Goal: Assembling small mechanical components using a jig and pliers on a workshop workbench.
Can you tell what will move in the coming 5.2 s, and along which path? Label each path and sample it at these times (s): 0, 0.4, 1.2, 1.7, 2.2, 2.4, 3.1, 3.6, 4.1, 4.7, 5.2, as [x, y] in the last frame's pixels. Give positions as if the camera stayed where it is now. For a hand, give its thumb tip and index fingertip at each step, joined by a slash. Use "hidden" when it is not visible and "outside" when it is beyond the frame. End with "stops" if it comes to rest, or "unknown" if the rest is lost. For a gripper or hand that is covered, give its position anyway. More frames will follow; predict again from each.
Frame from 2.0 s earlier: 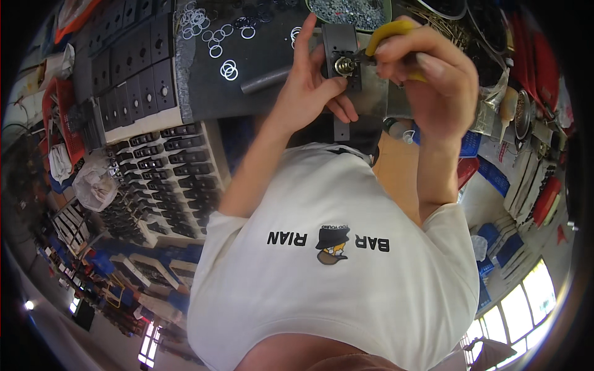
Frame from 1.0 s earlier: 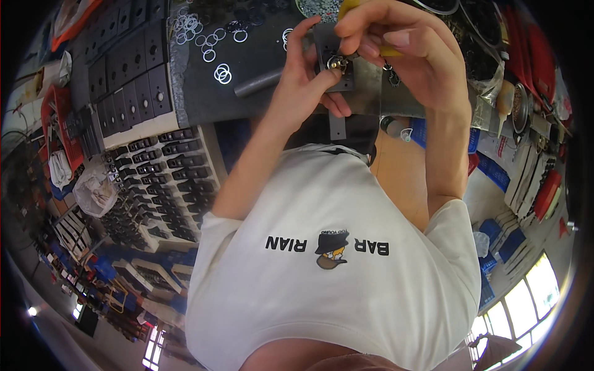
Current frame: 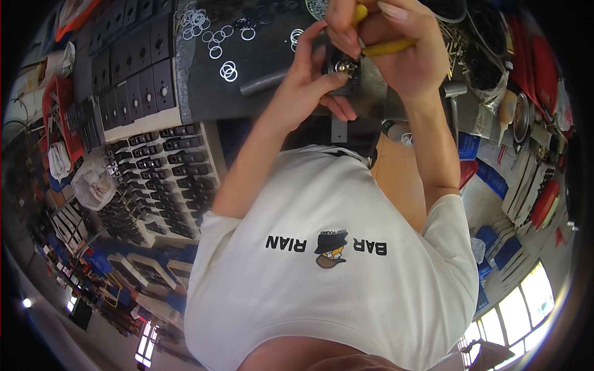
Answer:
yellow-handled pliers: [371, 42] [408, 45] [383, 56] [381, 76] [387, 49] [386, 38] [393, 41] [431, 60] [405, 57] [395, 54] [375, 54]
assembled door handle with backplate: [343, 72] [347, 72] [348, 72] [351, 72] [349, 73] [348, 71] [349, 73] [351, 73] [355, 81] stops
left hand: [344, 79]/[325, 25] [351, 82]/[335, 26] [349, 82]/[330, 22] [353, 87]/[333, 20] [353, 77]/[330, 26] [350, 78]/[329, 24] [350, 80]/[328, 26] [371, 87]/[319, 44] [366, 95]/[336, 51] [368, 98]/[335, 52] [371, 99]/[337, 51]
right hand: [404, 6]/[340, 19] outside/[450, 30] [512, 74]/[454, 82] [473, 75]/[425, 91] [451, 22]/outside [457, 17]/[364, 4] [443, 24]/[376, 28] [497, 66]/[429, 27] [462, 41]/[396, 11] [434, 29]/[367, 27] [409, 42]/[359, 25]

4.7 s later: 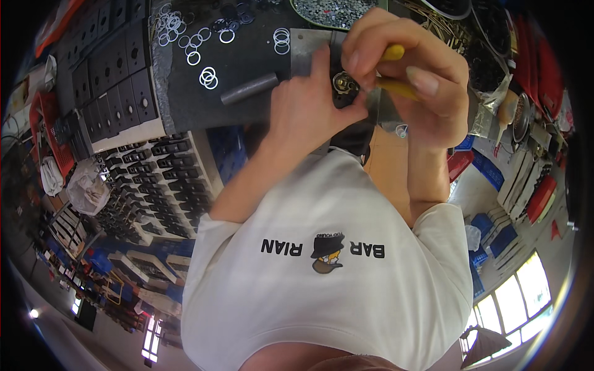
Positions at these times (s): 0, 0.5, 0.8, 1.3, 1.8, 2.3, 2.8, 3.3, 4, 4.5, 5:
yellow-handled pliers: [390, 74] [366, 70] [369, 67] [371, 69] [397, 68] [366, 139] [374, 164] [397, 170] [454, 106] [456, 63] [467, 62]
assembled door handle with backplate: [343, 85] [345, 82] [345, 82] [344, 80] [348, 84] [311, 80] [316, 80] [328, 91] [159, 147] [148, 223] hidden
left hand: [359, 101]/[323, 51] [362, 102]/[324, 51] [360, 101]/[320, 51] [359, 100]/[323, 49] [359, 103]/[338, 53] [260, 47]/[333, 62] [326, 112]/[300, 14] [340, 118]/[303, 23] [174, 162]/[161, 133] [134, 225]/[143, 226] [152, 216]/[145, 231]
right hand: [443, 50]/[357, 37] [409, 61]/[347, 31] [419, 14]/outside [407, 101]/[348, 64] [429, 70]/[397, 89] [337, 141]/[343, 111] [341, 149]/[333, 149] [361, 176]/[356, 166] [432, 87]/[418, 73] [488, 56]/[455, 35] [493, 53]/[469, 31]

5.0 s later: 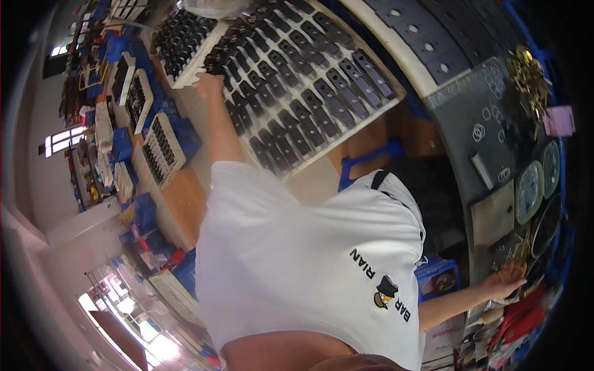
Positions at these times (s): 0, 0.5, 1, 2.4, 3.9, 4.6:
yellow-handled pliers: [509, 275] [507, 263] hidden hidden [498, 255] [497, 252]
dark grey lever handle: hidden [195, 52] [483, 204] [481, 213] [484, 224] [485, 222]
left hand: [219, 77]/[196, 75] [201, 54]/[193, 54] [485, 215]/[500, 196] [509, 197]/[516, 195] [493, 225]/[509, 221] [491, 231]/[510, 217]
right hand: [523, 284]/[525, 264] [520, 263]/[518, 248] [538, 263]/[538, 268] [490, 228]/[497, 225] [500, 239]/[505, 235] [499, 234]/[504, 232]

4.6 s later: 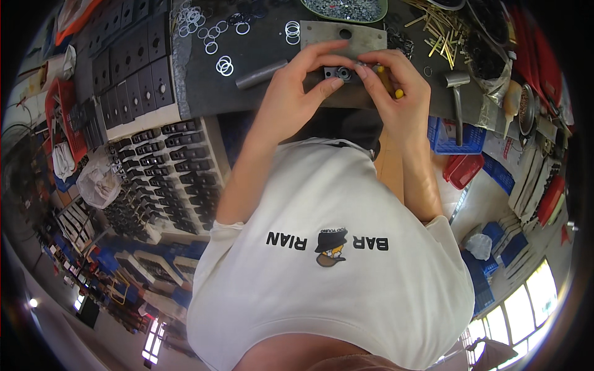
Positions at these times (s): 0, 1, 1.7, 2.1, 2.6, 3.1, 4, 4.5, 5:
yellow-handled pliers: [388, 82] hidden hidden hidden [400, 73] [377, 97] [355, 120] [348, 122] [359, 124]
dark grey lever handle: [351, 75] [359, 78] [359, 78] [359, 78] [359, 78] [357, 77] [365, 78] [366, 77] [368, 74]
left hand: [344, 85]/[344, 44] outside outside outside [321, 38]/[322, 30] [326, 87]/[330, 68] [323, 81]/[331, 52] [321, 80]/[334, 51] [323, 61]/[328, 48]
right hand: [361, 70]/[365, 59] outside outside outside [372, 59]/[376, 50] [355, 82]/[354, 72] [337, 118]/[351, 64] [334, 120]/[352, 63] [340, 114]/[355, 57]

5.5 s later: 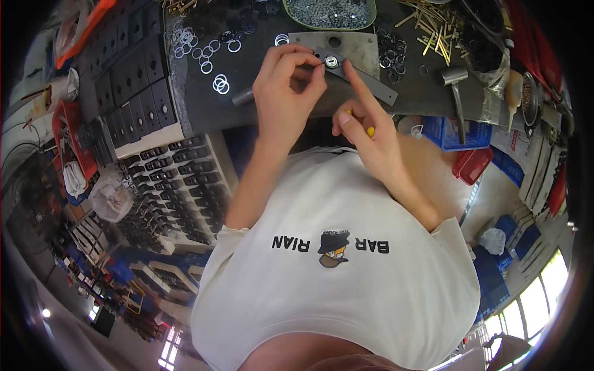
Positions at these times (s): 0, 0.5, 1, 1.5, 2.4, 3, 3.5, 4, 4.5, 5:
yellow-handled pliers: [362, 125] [355, 125] [386, 101] [407, 45] [406, 73] [392, 75] [408, 82] outside [453, 5] [452, 100]
dark grey lever handle: [362, 80] [362, 79] [358, 74] [340, 103] [347, 104] [347, 103] [349, 101] [342, 103] [346, 97] [346, 97]
left hand: [320, 68]/[316, 60] [320, 77]/[324, 61] [345, 71]/[332, 50] [343, 91]/[344, 53] [341, 90]/[342, 67] [345, 90]/[342, 69] [346, 90]/[345, 67] [337, 90]/[339, 67] [152, 116]/[148, 109] [112, 96]/[97, 100]
right hand: [345, 119]/[350, 66] [337, 121]/[344, 66] [361, 96]/[355, 61] [463, 12]/outside [473, 43]/[444, 58] [462, 49]/[425, 57] [466, 74]/[432, 73] outside outside [434, 93]/[437, 85]

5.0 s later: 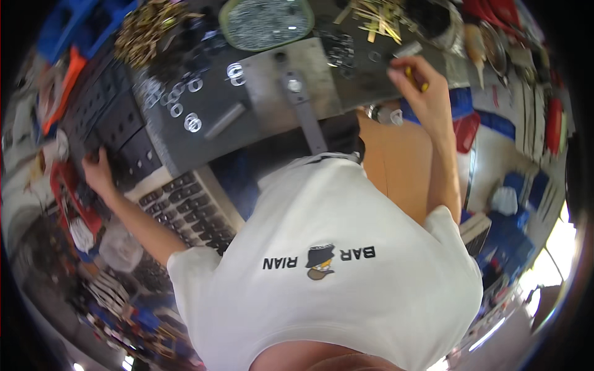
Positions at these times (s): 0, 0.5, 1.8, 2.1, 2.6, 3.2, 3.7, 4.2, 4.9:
yellow-handled pliers: [417, 79] [430, 85] [424, 144] [340, 64] [343, 49] [383, 54] [409, 59] [352, 30] [290, 16]
dark rectangular lock backplate: [93, 148] [118, 159] [310, 113] [301, 87] [306, 77] stops
left hand: [103, 146]/[89, 151] [114, 175]/[114, 148] [317, 141]/[295, 86] [312, 96]/[282, 52] [328, 104]/[332, 100] [329, 102]/[293, 54] [276, 33]/[284, 23] [282, 27]/[278, 15] [245, 26]/[260, 20]
right hand: [397, 77]/[399, 68] [454, 71]/[419, 85] [418, 161]/[391, 150] [308, 63]/[309, 55] [310, 52]/[315, 46] [396, 26]/[406, 26] [397, 52]/[400, 47] [319, 19]/[322, 18] [268, 22]/[265, 11]

